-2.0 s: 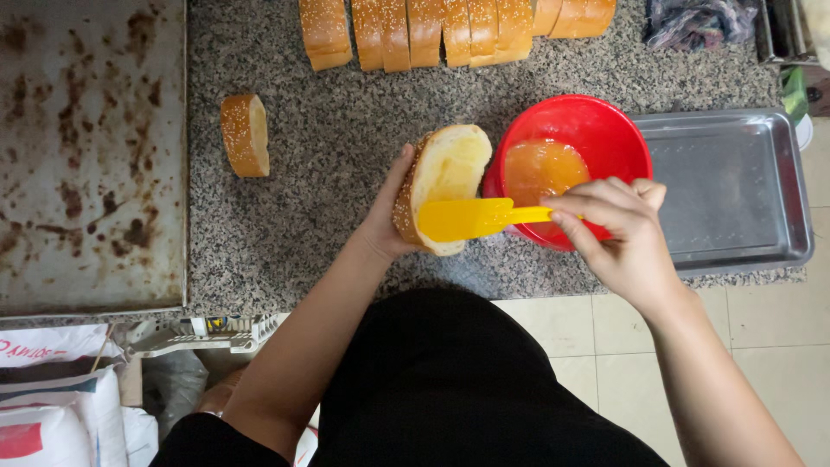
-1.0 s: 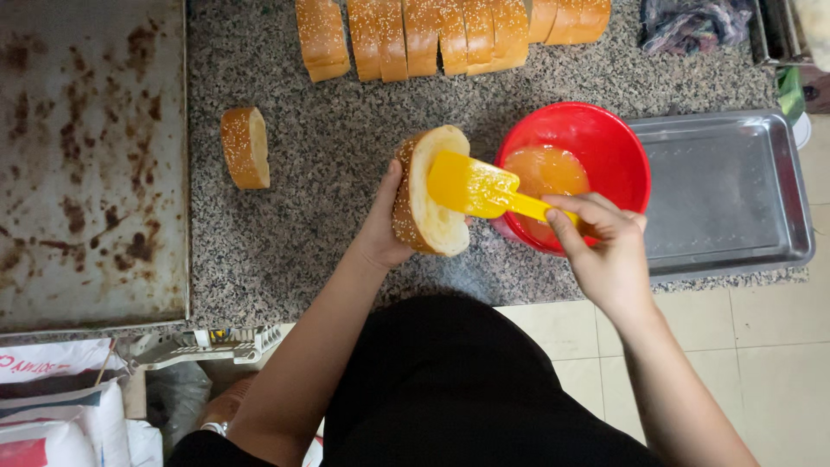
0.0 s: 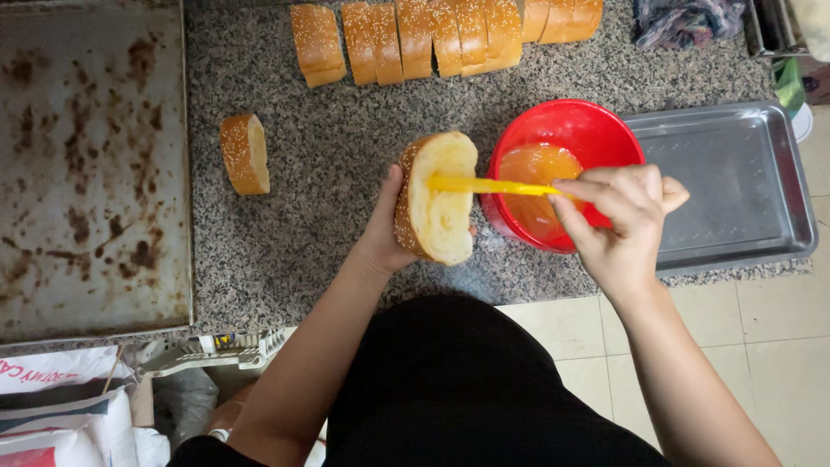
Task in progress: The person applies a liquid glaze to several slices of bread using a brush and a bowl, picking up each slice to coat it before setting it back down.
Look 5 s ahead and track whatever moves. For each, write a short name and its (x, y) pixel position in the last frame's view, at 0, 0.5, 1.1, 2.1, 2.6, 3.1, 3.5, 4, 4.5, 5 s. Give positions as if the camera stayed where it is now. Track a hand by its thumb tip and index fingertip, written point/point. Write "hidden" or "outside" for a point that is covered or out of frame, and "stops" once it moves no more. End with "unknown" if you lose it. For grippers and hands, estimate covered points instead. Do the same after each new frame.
yellow plastic spatula: (506, 187) (548, 150) (542, 150) (520, 172) (545, 161) (543, 139) (530, 138) (518, 133) (522, 141) (590, 139)
sesame bread slice: (436, 198) (431, 201) (431, 204) (431, 210) (428, 211) (400, 205) (323, 156) stops
thick sesame bread slice: (318, 44) (318, 44) (318, 44) (318, 44) (318, 44) (318, 44) (318, 44) (318, 44) (334, 38) (318, 35)
left hand: (387, 162)/(460, 162) (385, 166)/(449, 161) (385, 165)/(449, 167) (389, 171)/(448, 170) (384, 175)/(445, 176) (367, 176)/(407, 174) (341, 129)/(304, 117) (348, 128)/(327, 90) (363, 51)/(297, 24) (315, 28)/(298, 23)
right hand: (554, 200)/(561, 190) (585, 181)/(591, 174) (581, 175)/(589, 169) (552, 197)/(555, 186) (577, 187)/(584, 176) (568, 171)/(576, 163) (556, 173)/(563, 162) (545, 166)/(549, 156) (547, 171)/(550, 163) (614, 175)/(616, 168)

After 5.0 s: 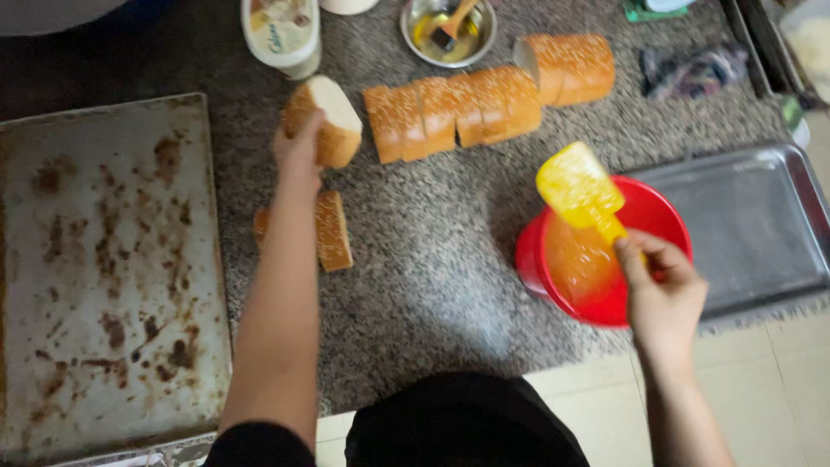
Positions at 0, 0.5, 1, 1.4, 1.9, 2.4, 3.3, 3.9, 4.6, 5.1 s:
yellow plastic spatula: (597, 210) (585, 258) (555, 246) (567, 247) (595, 254) (583, 293) (583, 268) (595, 271) (561, 274) (568, 248)
thick sesame bread slice: (323, 122) (426, 250) (488, 289) (492, 287) (494, 285) (502, 291) (523, 301) (495, 279) (501, 285) (500, 289)
left hand: (319, 113)/(301, 106) (366, 245)/(409, 226) (425, 264)/(475, 245) (423, 262)/(473, 241) (430, 257)/(471, 241) (439, 257)/(484, 240) (463, 275)/(498, 253) (442, 270)/(463, 237) (450, 278)/(470, 242) (444, 278)/(469, 246)
right hand: (625, 245)/(625, 236) (621, 269)/(630, 264) (583, 249)/(600, 256) (601, 253)/(605, 252) (635, 292)/(630, 274) (653, 305)/(635, 298) (632, 296)/(631, 279) (637, 306)/(638, 290) (621, 297)/(618, 278) (627, 274)/(628, 256)

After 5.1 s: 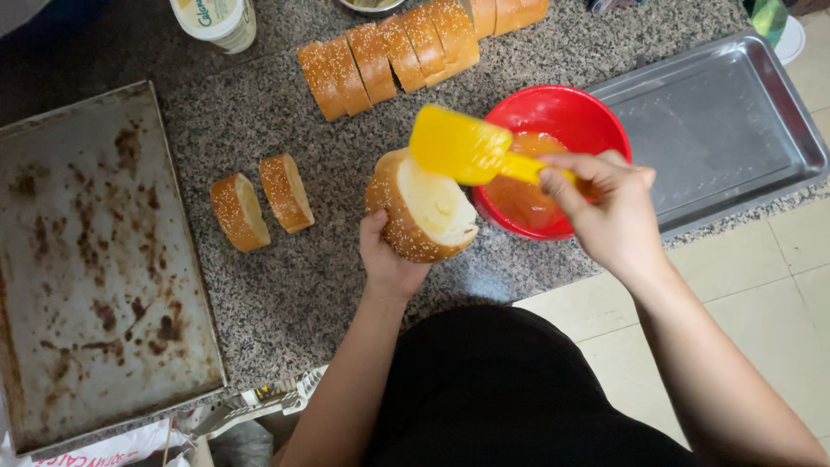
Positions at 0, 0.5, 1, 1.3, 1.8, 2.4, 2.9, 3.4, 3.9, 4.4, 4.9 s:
yellow plastic spatula: (495, 158) (562, 157) (516, 165) (520, 168) (518, 173) (535, 157) (495, 200) (523, 207) (502, 184) (519, 191) (501, 194)
thick sesame bread slice: (420, 205) (412, 204) (408, 212) (407, 214) (410, 214) (413, 215) (420, 209) (420, 209) (431, 219) stops
left hand: (382, 209)/(411, 177) (369, 207)/(399, 176) (365, 214)/(397, 184) (366, 215)/(396, 186) unknown
right hand: (553, 174)/(556, 156) (604, 159)/(607, 159) (556, 160)/(561, 173) (559, 167)/(561, 167) (555, 169)/(557, 169) (580, 165)/(577, 165) (557, 211)/(538, 198) (565, 211)/(561, 193) (552, 189)/(547, 174) (568, 194)/(569, 175) (551, 200)/(547, 184)

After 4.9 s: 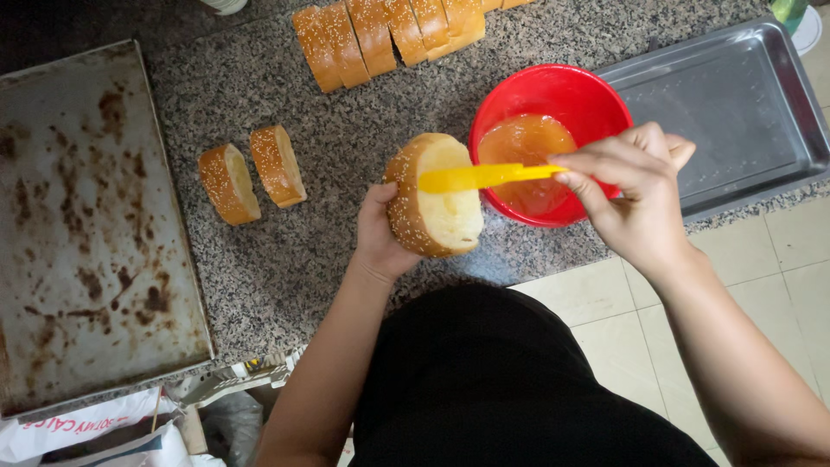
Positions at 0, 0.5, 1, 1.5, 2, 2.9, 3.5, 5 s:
yellow plastic spatula: (506, 174) (569, 122) (541, 164) (526, 163) (518, 166) (519, 160) (553, 137) (511, 185)
thick sesame bread slice: (433, 195) (428, 196) (387, 193) (397, 203) (395, 210) (398, 210) (426, 190) (431, 193)
left hand: (392, 181)/(439, 158) (391, 184)/(428, 163) (365, 191)/(372, 189) (380, 206)/(323, 195) (404, 208)/(377, 170) (403, 203)/(392, 184) (378, 175)/(435, 164) (374, 177)/(442, 152)
right hand: (557, 181)/(555, 165) (605, 152)/(610, 144) (582, 166)/(585, 162) (562, 151)/(567, 162) (553, 153)/(554, 151) (548, 152)/(548, 157) (588, 177)/(583, 149) (567, 193)/(557, 181)

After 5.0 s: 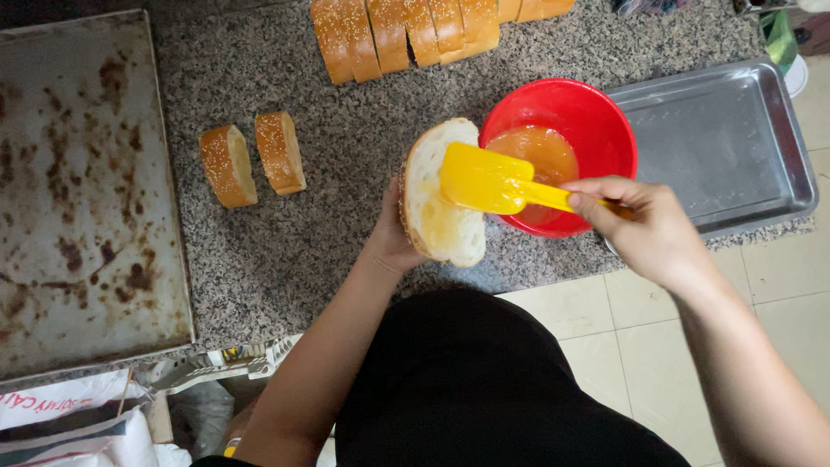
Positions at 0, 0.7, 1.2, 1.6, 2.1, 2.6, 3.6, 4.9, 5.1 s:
yellow plastic spatula: (521, 189) (508, 193) (510, 190) (512, 176) (525, 132) (535, 127) (508, 163) (517, 128) (503, 150)
thick sesame bread slice: (442, 192) (443, 196) (441, 199) (437, 200) (441, 204) (438, 208) (434, 206) stops
left hand: (389, 171)/(455, 153) (401, 170)/(459, 162) (394, 177)/(454, 167) (391, 178)/(449, 168) (396, 180)/(458, 173) (394, 182)/(451, 169) (390, 183)/(443, 170) stops
right hand: (576, 201)/(566, 189) (552, 202)/(552, 183) (554, 204)/(555, 186) (556, 192)/(556, 179) (565, 145)/(565, 129) (577, 134)/(578, 116) (552, 181)/(557, 167) (555, 137)/(558, 126) (550, 157)/(551, 141)

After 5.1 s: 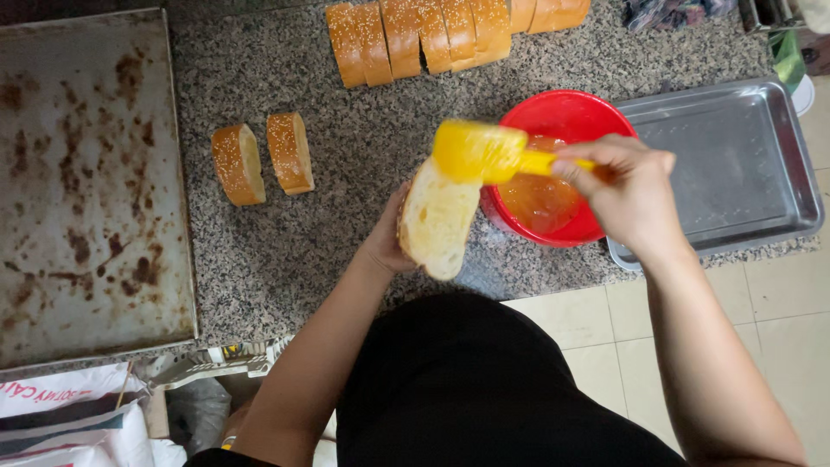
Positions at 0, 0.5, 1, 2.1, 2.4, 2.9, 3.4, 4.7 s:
yellow plastic spatula: (515, 157) (498, 213) (545, 183) (525, 174) (517, 173) (506, 153) (517, 146) (544, 172)
thick sesame bread slice: (438, 215) (397, 163) (391, 172) (369, 180) (353, 156) stops
sesame bread slice: (345, 47) (345, 47) (345, 47) (345, 47) (345, 47) (346, 35) (330, 37) (471, 181)
left hand: (408, 178)/(454, 176) (348, 161)/(402, 138) (352, 165)/(387, 152) (383, 221)/(391, 127) (370, 194)/(373, 100) (368, 43)/(331, 38) (331, 46)/(327, 46) (393, 173)/(440, 160)
right hand: (562, 166)/(563, 151) (537, 229)/(534, 221) (586, 206)/(590, 195) (560, 194)/(560, 184) (551, 191)/(551, 183) (544, 175)/(546, 166) (548, 170)/(555, 162) (571, 175)/(593, 181)

